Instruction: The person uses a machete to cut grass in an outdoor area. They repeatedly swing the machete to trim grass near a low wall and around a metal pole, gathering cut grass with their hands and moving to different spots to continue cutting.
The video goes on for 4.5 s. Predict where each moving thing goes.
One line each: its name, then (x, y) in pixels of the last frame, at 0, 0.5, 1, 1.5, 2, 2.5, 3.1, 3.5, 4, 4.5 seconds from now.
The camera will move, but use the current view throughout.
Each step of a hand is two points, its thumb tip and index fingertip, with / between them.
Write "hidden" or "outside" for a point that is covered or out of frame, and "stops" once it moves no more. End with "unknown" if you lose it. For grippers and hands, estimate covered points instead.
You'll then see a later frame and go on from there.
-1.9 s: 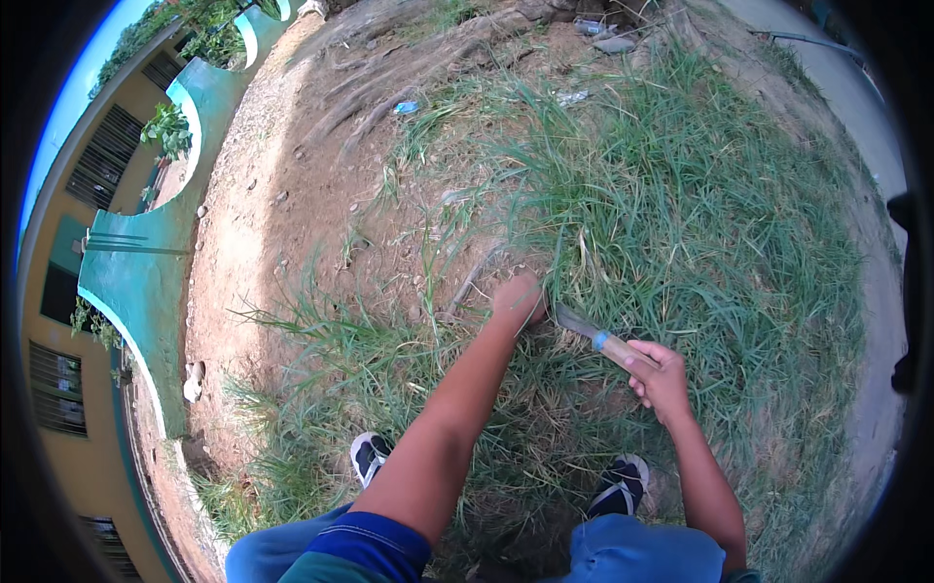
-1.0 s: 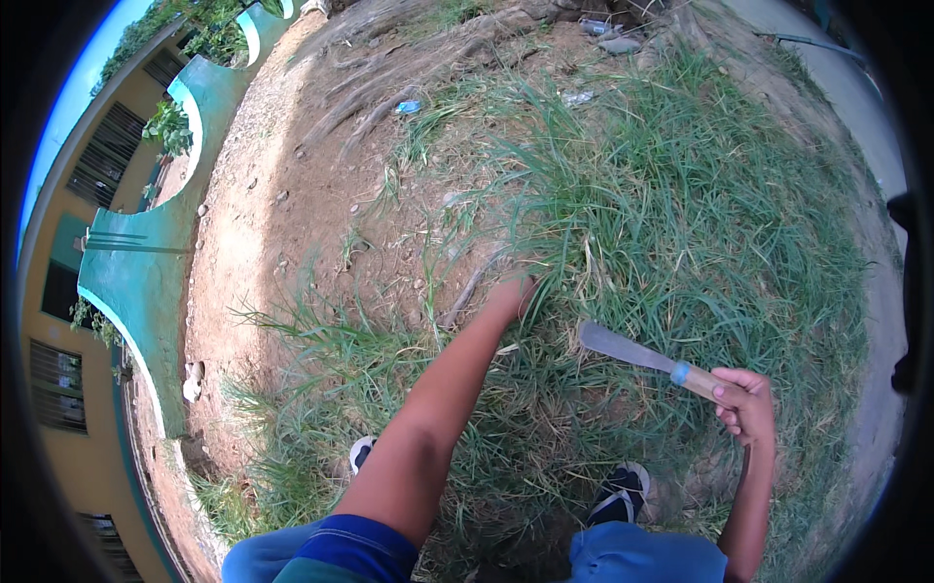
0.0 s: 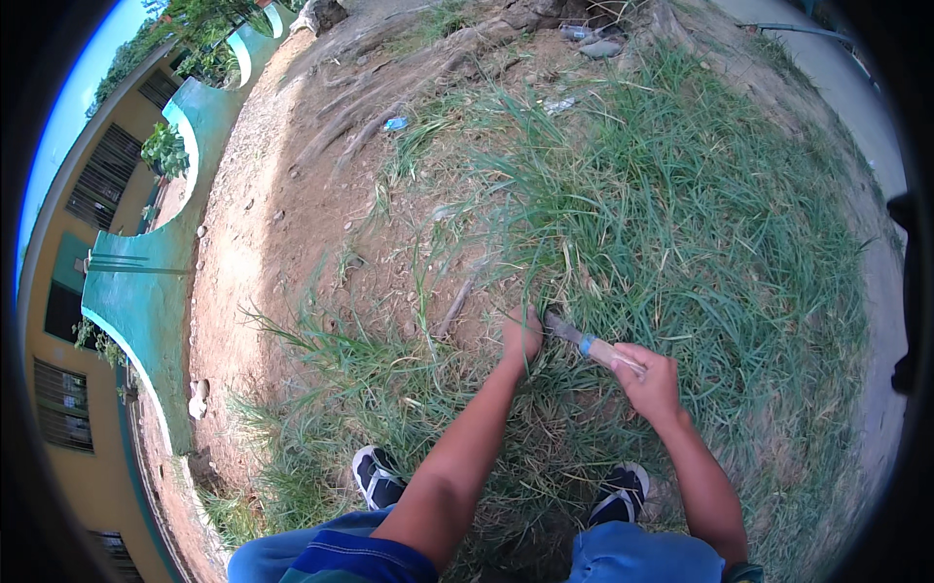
machete with wooden handle and blue band: (587, 344) (574, 352) (595, 325) (648, 331) (623, 351) (618, 336) (654, 347) (586, 332) (583, 337) (577, 335)
left hand: (532, 302)/(531, 314) (416, 291)/(414, 302) (526, 302)/(524, 289) (464, 352)/(460, 340) (517, 322)/(514, 306) (493, 316)/(488, 310) (487, 307)/(484, 301) (522, 309)/(518, 289) (503, 307)/(500, 306) (502, 316)/(500, 311)
right hand: (617, 363)/(621, 345) (610, 363)/(605, 347) (631, 343)/(620, 325) (705, 342)/(704, 328) (669, 363)/(668, 352) (669, 344)/(667, 335) (695, 348)/(692, 347) (625, 340)/(625, 337) (626, 342)/(623, 341) (617, 340)/(615, 339)

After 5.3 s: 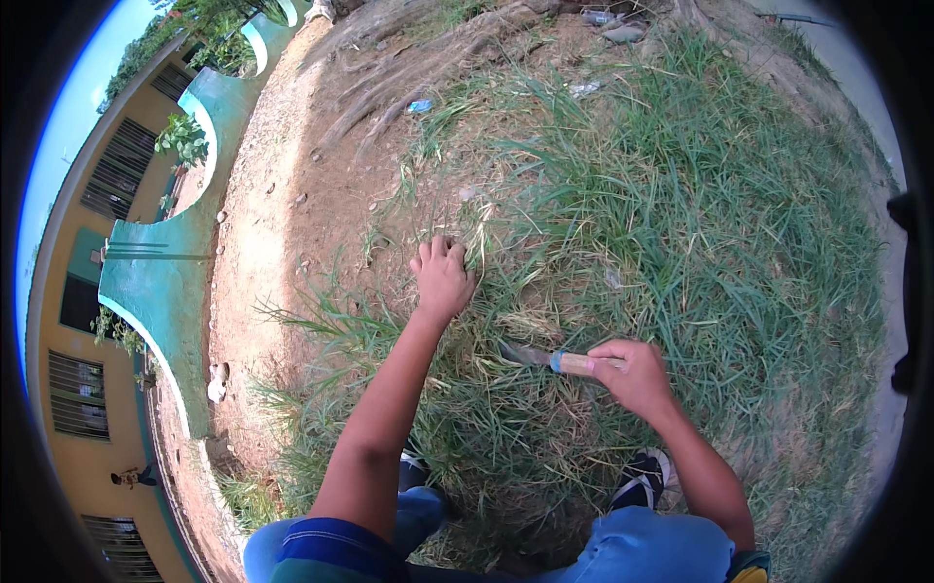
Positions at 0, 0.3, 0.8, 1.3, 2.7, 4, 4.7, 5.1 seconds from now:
machete with wooden handle and blue band: (556, 361) (689, 337) (682, 313) (670, 319) (655, 364) (674, 386) (641, 374) (644, 384)
handful of cut grass: hidden (547, 296) (465, 240) (450, 197) hidden hidden hidden hidden
left hand: (467, 271)/(461, 253) (576, 337)/(575, 301) (437, 250)/(453, 226) (562, 253)/(571, 249) (587, 378)/(586, 372) (590, 313)/(585, 312) (582, 317)/(579, 315) (533, 324)/(531, 320)
right hand: (598, 361)/(599, 351) (741, 346)/(740, 340) (723, 331)/(724, 322) (701, 347)/(709, 334) (683, 387)/(682, 380) (712, 408)/(710, 400) (668, 399)/(674, 391) (674, 402)/(677, 388)

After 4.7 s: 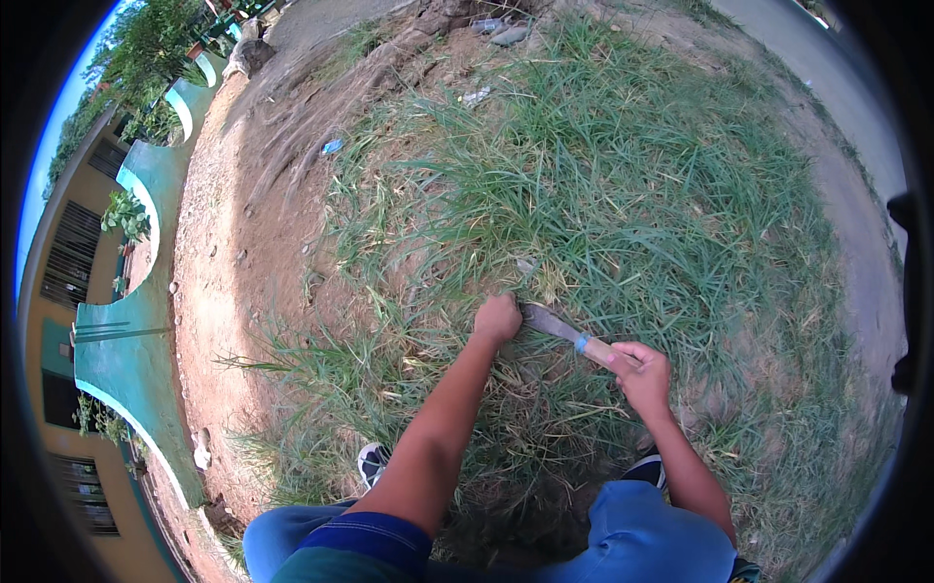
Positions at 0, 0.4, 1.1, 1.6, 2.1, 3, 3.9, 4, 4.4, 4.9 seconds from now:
machete with wooden handle and blue band: (578, 340) (574, 345) (596, 339) (537, 337) (527, 329) (585, 332) (567, 336) (581, 342) (572, 314) (567, 314)
left hand: (514, 304)/(511, 303) (467, 320)/(466, 318) (511, 306)/(499, 294) (499, 287)/(494, 287) (491, 291)/(488, 286) (487, 307)/(486, 309) (495, 300)/(490, 295) (490, 302)/(485, 299) (509, 306)/(501, 308) (497, 298)/(492, 308)
right hand: (611, 356)/(616, 349) (609, 354)/(608, 340) (636, 352)/(641, 344) (565, 354)/(569, 342) (563, 338)/(564, 327) (630, 337)/(629, 328) (604, 353)/(605, 341) (623, 356)/(626, 341) (610, 321)/(614, 311) (609, 317)/(611, 314)

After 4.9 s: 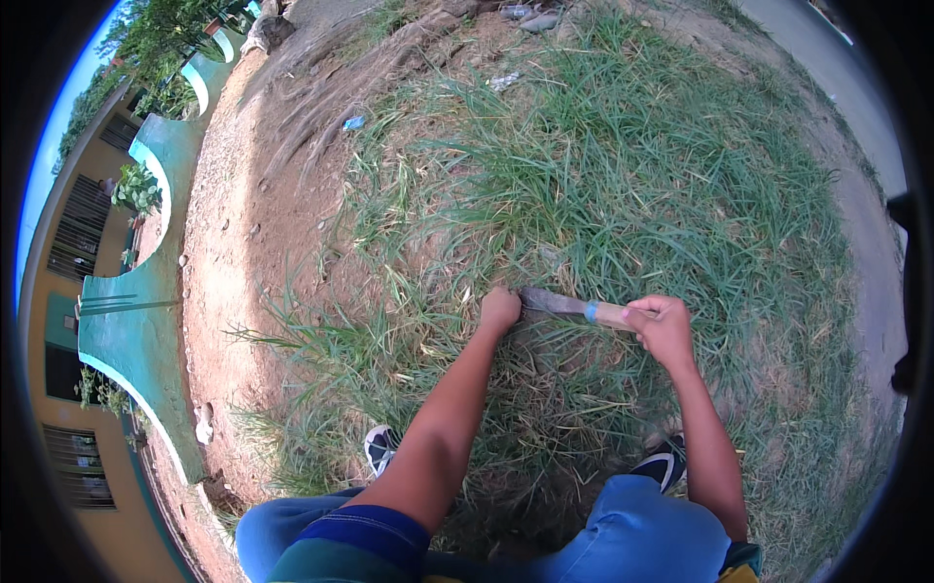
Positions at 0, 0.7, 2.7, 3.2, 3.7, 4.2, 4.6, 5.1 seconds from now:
machete with wooden handle and blue band: (587, 309) (606, 315) (590, 319) (533, 361) (567, 286) (622, 311) (593, 302) (578, 327)
left hand: (514, 288)/(508, 298) (507, 291)/(503, 298) (481, 301)/(476, 301) (468, 304)/(475, 283) (441, 346)/(442, 330) (485, 296)/(483, 295) (463, 296)/(459, 294) (454, 298)/(451, 293)
right hand: (628, 314)/(630, 311) (652, 318)/(652, 312) (638, 320)/(634, 314) (575, 353)/(575, 342) (623, 286)/(620, 281) (660, 311)/(654, 307) (647, 304)/(641, 299) (627, 320)/(624, 316)

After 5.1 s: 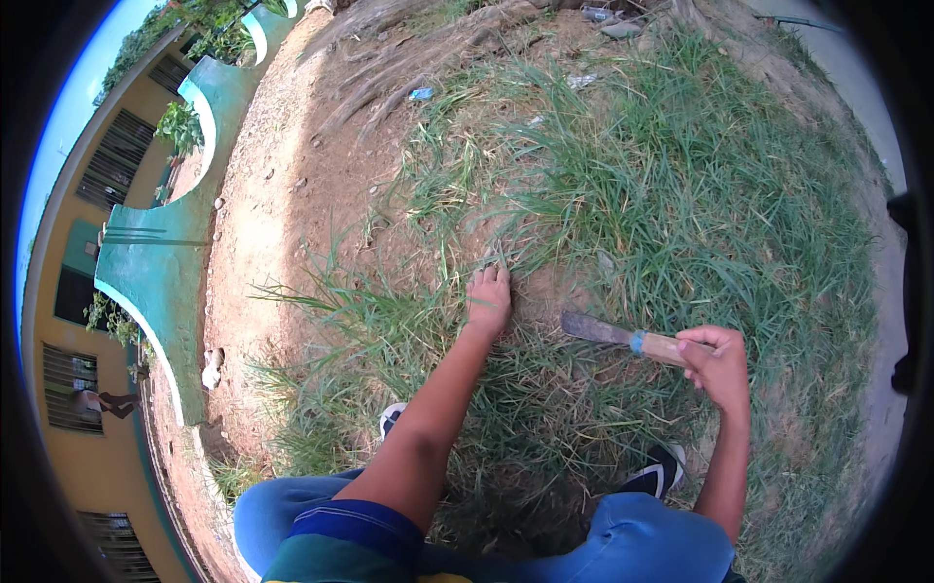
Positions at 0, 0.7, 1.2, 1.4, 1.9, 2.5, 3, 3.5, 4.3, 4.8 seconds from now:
machete with wooden handle and blue band: (632, 341) (669, 299) (635, 314) (675, 322) (556, 314) (551, 323) (549, 326) (545, 335) (540, 343) (528, 347)
left hand: (507, 285)/(505, 279) (534, 281)/(535, 265) (492, 337)/(492, 331) (470, 337)/(466, 328) (486, 308)/(483, 278) (472, 319)/(471, 319) (477, 312)/(473, 319) (475, 315)/(472, 322) (468, 318)/(466, 325) (463, 319)/(460, 326)
right hand: (681, 345)/(677, 339) (702, 321)/(704, 312) (667, 334)/(669, 316) (718, 338)/(718, 321) (589, 342)/(585, 319) (595, 337)/(596, 323) (590, 333)/(590, 325) (581, 338)/(583, 333) (589, 349)/(592, 340) (550, 354)/(552, 345)

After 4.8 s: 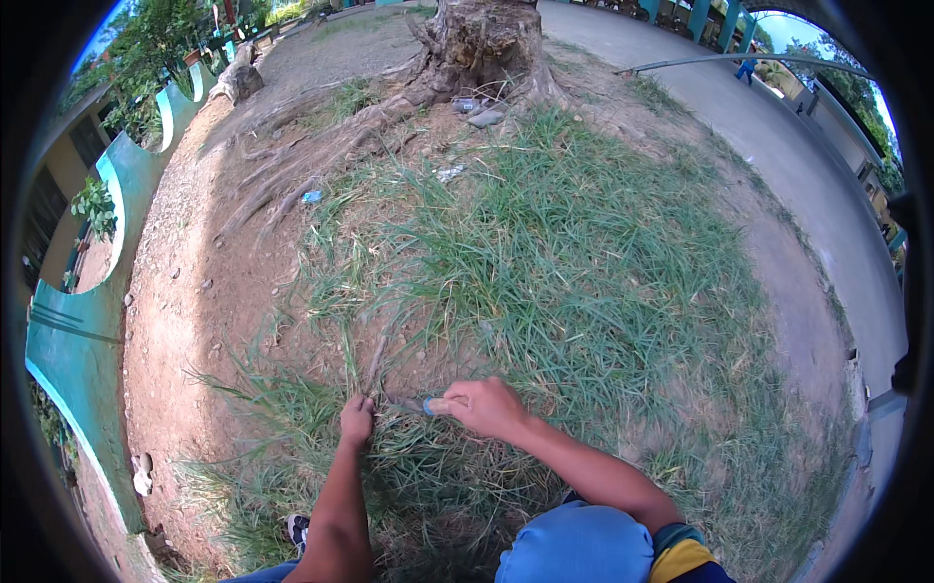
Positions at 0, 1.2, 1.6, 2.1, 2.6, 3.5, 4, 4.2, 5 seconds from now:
machete with wooden handle and blue band: (429, 405) (273, 256) (260, 194) (149, 204) hidden hidden hidden hidden hidden
left hand: (368, 402)/(367, 409) (195, 303)/(167, 234) (180, 295)/(149, 230) (143, 346)/(117, 315) unknown
right hand: (449, 407)/(449, 400) (272, 208)/(295, 181) (263, 146)/(271, 144) (149, 182)/(150, 179) unknown

